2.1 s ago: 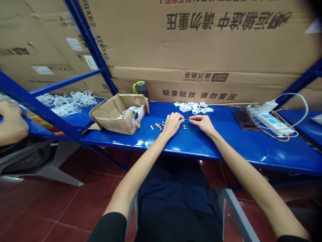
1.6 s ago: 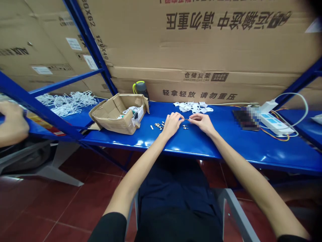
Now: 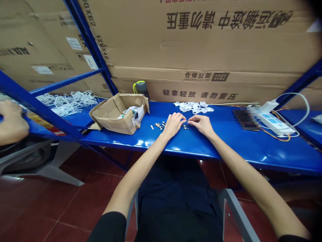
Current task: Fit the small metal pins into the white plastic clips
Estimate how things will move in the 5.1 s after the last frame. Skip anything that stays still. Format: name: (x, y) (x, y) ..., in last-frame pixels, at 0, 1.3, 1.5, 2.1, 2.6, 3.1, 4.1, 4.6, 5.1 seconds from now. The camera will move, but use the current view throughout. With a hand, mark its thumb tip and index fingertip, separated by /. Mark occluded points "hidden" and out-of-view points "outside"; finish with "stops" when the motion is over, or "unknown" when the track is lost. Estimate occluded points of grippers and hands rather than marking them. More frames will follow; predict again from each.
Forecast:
left hand: (185, 121)/(185, 121) (186, 120)/(186, 122) (186, 119)/(186, 120) (185, 121)/(184, 122) (172, 118)/(176, 117) (172, 119)/(176, 118) (175, 119)/(178, 121) (176, 120)/(178, 121) (178, 120)/(178, 121)
right hand: (187, 121)/(188, 122) (187, 122)/(187, 121) (188, 121)/(187, 120) (187, 121)/(187, 122) (186, 124)/(185, 125) (188, 124)/(186, 124) (195, 119)/(192, 120) (201, 118)/(200, 119) (199, 118)/(199, 120)

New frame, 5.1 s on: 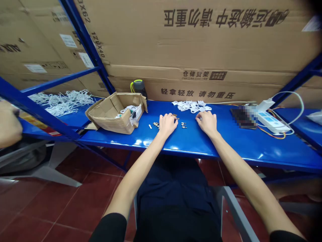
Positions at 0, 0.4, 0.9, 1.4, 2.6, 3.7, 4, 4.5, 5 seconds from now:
small metal pin: (178, 119) (184, 118) (185, 118) (185, 117) (185, 117) (185, 119) (185, 119) (184, 120) (183, 121)
white plastic clip: (196, 118) (189, 118) (187, 118) (187, 118) (188, 118) (186, 119) (187, 118) (185, 120) (185, 121)
left hand: (176, 119)/(176, 121) (182, 118)/(182, 119) (184, 118)/(183, 118) (183, 116)/(183, 118) (183, 117)/(183, 118) (185, 119)/(186, 120) (184, 117)/(183, 119) (183, 119)/(182, 120) (181, 120)/(181, 121)
right hand: (197, 117)/(197, 119) (189, 118)/(188, 118) (187, 118)/(186, 118) (187, 118)/(186, 117) (187, 116)/(189, 116) (185, 120)/(185, 120) (187, 117)/(186, 117) (186, 119)/(186, 121) (186, 121)/(185, 122)

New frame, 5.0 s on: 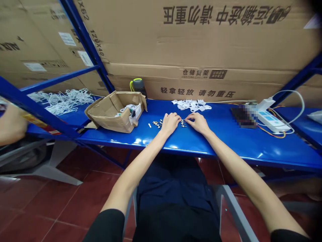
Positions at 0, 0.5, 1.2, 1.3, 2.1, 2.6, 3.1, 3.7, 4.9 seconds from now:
left hand: (181, 119)/(180, 120) (180, 119)/(180, 120) (176, 122)/(178, 119) (175, 124)/(178, 120) (182, 136)/(178, 125) (182, 136)/(178, 126) (182, 136)/(179, 126) (182, 136)/(178, 126) (176, 117)/(176, 118)
right hand: (186, 120)/(184, 121) (186, 120)/(185, 121) (190, 121)/(188, 117) (192, 122)/(189, 118) (188, 135)/(191, 125) unknown

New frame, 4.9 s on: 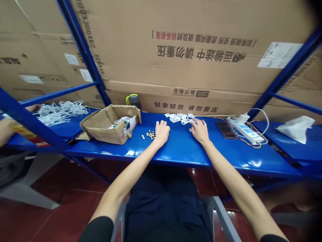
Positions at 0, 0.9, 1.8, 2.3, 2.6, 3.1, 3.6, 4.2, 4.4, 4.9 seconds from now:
left hand: (168, 129)/(168, 130) (177, 128)/(177, 128) (179, 129)/(179, 129) (179, 129)/(179, 129) (178, 129)/(177, 130) (177, 129)/(177, 130) (178, 129)/(178, 130) stops
right hand: (192, 125)/(188, 122) (191, 129)/(189, 129) (181, 129)/(179, 130) (181, 128)/(179, 130) (187, 126)/(186, 127) (186, 129)/(185, 129) (182, 128)/(181, 128) (182, 130)/(180, 128) stops

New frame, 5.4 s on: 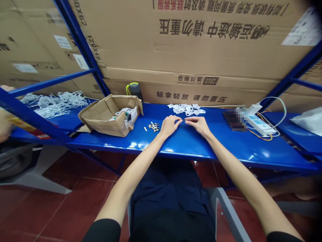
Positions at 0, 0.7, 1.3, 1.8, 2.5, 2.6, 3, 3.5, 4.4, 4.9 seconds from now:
small metal pin: (182, 120) (182, 124) (182, 121) (182, 121) (183, 123) (183, 123) (183, 125) (180, 129) stops
white plastic clip: (185, 120) (184, 124) (183, 121) (183, 121) (184, 123) (184, 123) (184, 125) (181, 129) stops
small metal pin: hidden hidden hidden hidden hidden hidden hidden hidden (171, 119) (178, 123)
left hand: (182, 121)/(182, 122) (182, 123)/(183, 124) (181, 122)/(182, 123) (181, 121)/(182, 122) (182, 123)/(183, 123) (182, 123)/(183, 122) (183, 124)/(183, 123) (176, 117)/(177, 118) (168, 119)/(169, 119) (174, 122)/(178, 122)
right hand: (185, 122)/(184, 120) (184, 124)/(182, 125) (184, 122)/(183, 122) (185, 123)/(183, 122) (184, 122)/(184, 125) (184, 123)/(184, 125) (184, 124)/(183, 125) (181, 129)/(181, 130) (190, 120)/(188, 122) (195, 119)/(194, 121)

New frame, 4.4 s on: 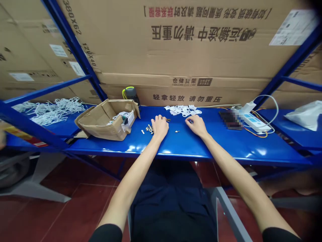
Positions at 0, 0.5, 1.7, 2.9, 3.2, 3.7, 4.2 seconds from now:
small metal pin: (168, 121) (175, 125) (176, 125) (179, 121) stops
white plastic clip: hidden (191, 121) (183, 123) stops
left hand: (165, 121)/(166, 121) (171, 124)/(176, 124) (177, 125)/(176, 125) (178, 121)/(179, 123) (178, 121)/(179, 121) (180, 122)/(180, 122) (181, 123)/(181, 123)

